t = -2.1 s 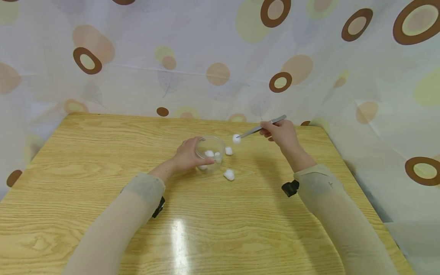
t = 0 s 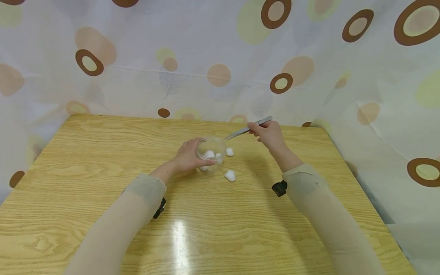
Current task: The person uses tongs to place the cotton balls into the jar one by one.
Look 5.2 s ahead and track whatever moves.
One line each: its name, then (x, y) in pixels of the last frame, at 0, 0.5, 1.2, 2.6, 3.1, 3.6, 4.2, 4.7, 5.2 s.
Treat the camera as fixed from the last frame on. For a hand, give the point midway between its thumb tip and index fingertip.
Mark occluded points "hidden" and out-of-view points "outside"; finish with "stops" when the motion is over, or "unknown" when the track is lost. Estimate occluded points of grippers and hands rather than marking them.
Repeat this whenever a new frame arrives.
metal tongs: (249, 128) (259, 130) (261, 133) (246, 142) (252, 140) (261, 138) (265, 135) (252, 133) (239, 135)
white cotton ball: (230, 152) (230, 152) (230, 152) (230, 152) (230, 150) (238, 144) (240, 140) (227, 139) (214, 143)
right hand: (252, 128) (262, 129) (261, 133) (249, 140) (255, 137) (265, 135) (268, 132) (256, 131) (243, 133)

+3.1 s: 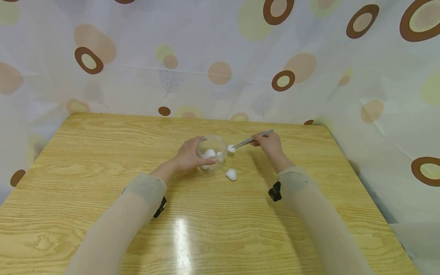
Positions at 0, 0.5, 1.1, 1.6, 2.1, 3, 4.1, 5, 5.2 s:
metal tongs: (253, 139) (263, 136) (266, 134) (253, 132) (240, 134) (237, 135) (260, 149) (252, 160) (250, 160)
clear jar: (212, 154) (212, 154) (212, 154) (212, 154) (212, 154) (212, 154) (207, 154) (204, 157) (203, 157)
white cotton ball: (231, 149) (240, 143) (242, 139) (228, 138) (215, 143) hidden hidden hidden hidden
left hand: (217, 149) (217, 149) (217, 149) (217, 149) (217, 149) (217, 148) (211, 149) (208, 152) (208, 152)
right hand: (257, 136) (266, 134) (270, 131) (258, 129) (244, 131) (242, 131) (263, 146) (255, 156) (252, 156)

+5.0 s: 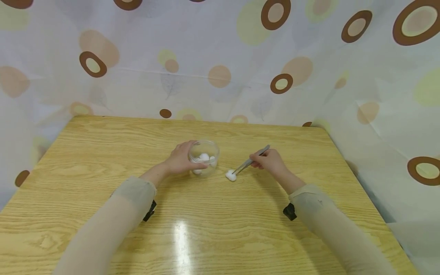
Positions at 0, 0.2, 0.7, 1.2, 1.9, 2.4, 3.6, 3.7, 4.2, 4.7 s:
metal tongs: (251, 160) (249, 160) (250, 160) (255, 153) (263, 141) (263, 135) (240, 135) stops
white cotton ball: (231, 176) (231, 176) (231, 174) (235, 166) (240, 153) (239, 144) (218, 148) (217, 149) (214, 154) hidden
right hand: (254, 157) (252, 157) (253, 156) (259, 149) (266, 138) (266, 133) (244, 132) stops

